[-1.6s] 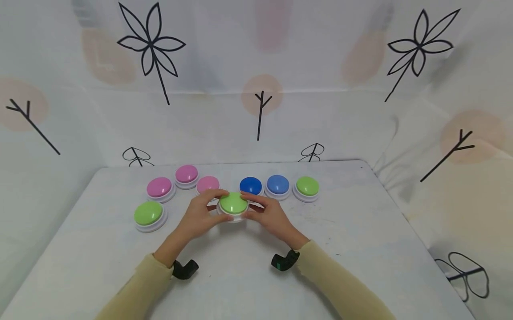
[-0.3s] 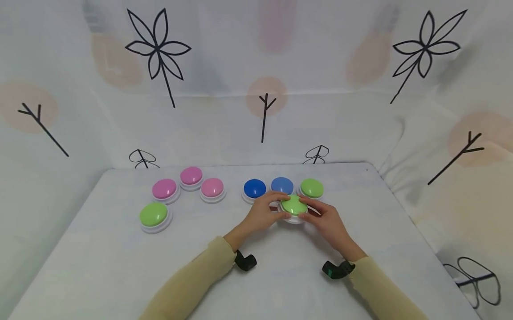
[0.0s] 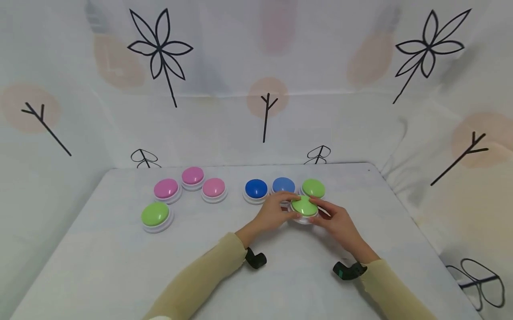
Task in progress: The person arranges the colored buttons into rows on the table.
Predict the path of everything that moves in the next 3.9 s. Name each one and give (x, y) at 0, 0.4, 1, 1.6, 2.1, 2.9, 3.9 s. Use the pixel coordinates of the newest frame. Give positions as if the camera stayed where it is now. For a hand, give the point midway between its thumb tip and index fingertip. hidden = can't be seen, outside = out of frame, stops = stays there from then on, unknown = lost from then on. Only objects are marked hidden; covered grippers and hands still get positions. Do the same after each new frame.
green button with white base: (305, 209) (320, 210) (341, 205) (341, 195) (339, 190) stops
left hand: (309, 207) (323, 208) (351, 208) (354, 198) (354, 197) (348, 192) (309, 178)
right hand: (316, 209) (331, 211) (353, 206) (355, 196) (354, 191) (356, 190) (347, 188)

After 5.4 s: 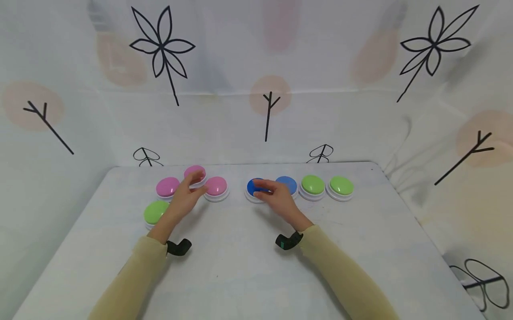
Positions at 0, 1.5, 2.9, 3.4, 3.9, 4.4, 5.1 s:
light pink button with white base: (216, 188) (216, 188) (216, 188) (215, 195) (225, 206) (242, 215) (260, 219)
left hand: (211, 179) (218, 186) (219, 189) (219, 193) (229, 203) (248, 213) (265, 218)
right hand: (261, 189) (229, 189) (230, 188) (230, 193) (238, 204) (253, 214) (268, 220)

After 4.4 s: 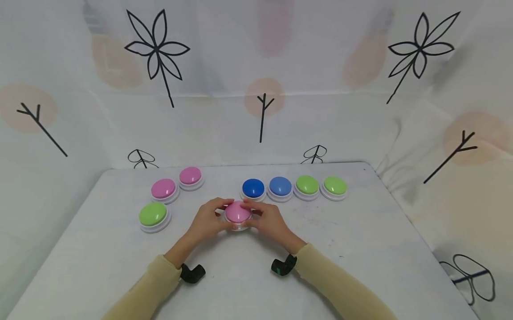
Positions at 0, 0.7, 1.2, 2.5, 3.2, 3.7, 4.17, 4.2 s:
light pink button with white base: (237, 214) (254, 218) stops
left hand: (243, 213) (260, 218) (258, 219) (258, 219) (255, 217) (236, 211) (196, 209) (192, 209)
right hand: (248, 214) (263, 219) (262, 222) (262, 222) (264, 219) (261, 214) (231, 214) (228, 214)

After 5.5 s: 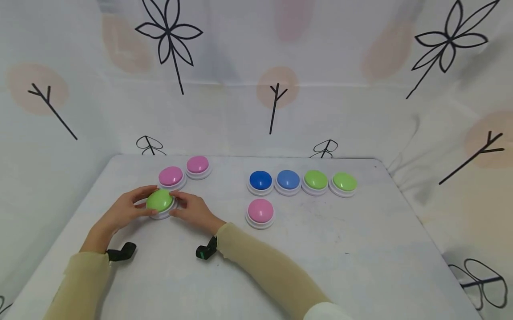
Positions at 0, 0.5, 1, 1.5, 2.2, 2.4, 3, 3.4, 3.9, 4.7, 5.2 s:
green button with white base: (160, 203) (160, 203) (162, 204) (168, 202) (189, 202) (196, 204) (229, 206) (255, 208) (272, 210) (287, 211) (292, 212)
left hand: (163, 200) (162, 201) (164, 201) (172, 200) (193, 202) (201, 205) (232, 208) (258, 209) (276, 210) (291, 211) (296, 211)
right hand: (176, 203) (176, 202) (177, 203) (182, 201) (200, 201) (208, 202) (241, 205) (267, 209) (285, 210) (300, 211) (305, 211)

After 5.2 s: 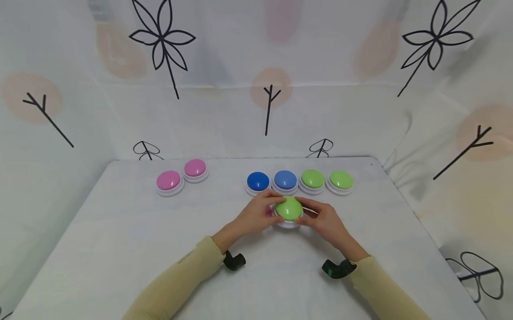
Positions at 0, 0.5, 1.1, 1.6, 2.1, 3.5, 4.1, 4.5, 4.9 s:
left hand: (293, 210) (296, 213) (296, 211) (296, 213) (296, 213) (259, 192) (203, 183) (174, 181) (163, 177)
right hand: (302, 210) (305, 213) (306, 214) (306, 214) (306, 214) (306, 198) (272, 187) (242, 182) (211, 179)

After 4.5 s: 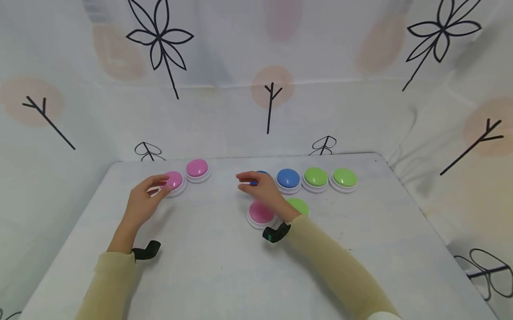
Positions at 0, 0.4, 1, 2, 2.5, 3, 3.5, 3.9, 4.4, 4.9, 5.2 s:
bright pink button with white base: (172, 182) (172, 182) (171, 182) (168, 184) (170, 183) (169, 177) (183, 176) (199, 179) (221, 183) (246, 189) (261, 190)
left hand: (175, 182) (165, 178) (172, 180) (171, 182) (172, 182) (171, 176) (184, 176) (201, 180) (220, 184) (245, 189) (261, 190)
right hand: (244, 182) (213, 180) (187, 184) (183, 187) (185, 186) (186, 177) (196, 175) (212, 178) (233, 181) (260, 187) (276, 188)

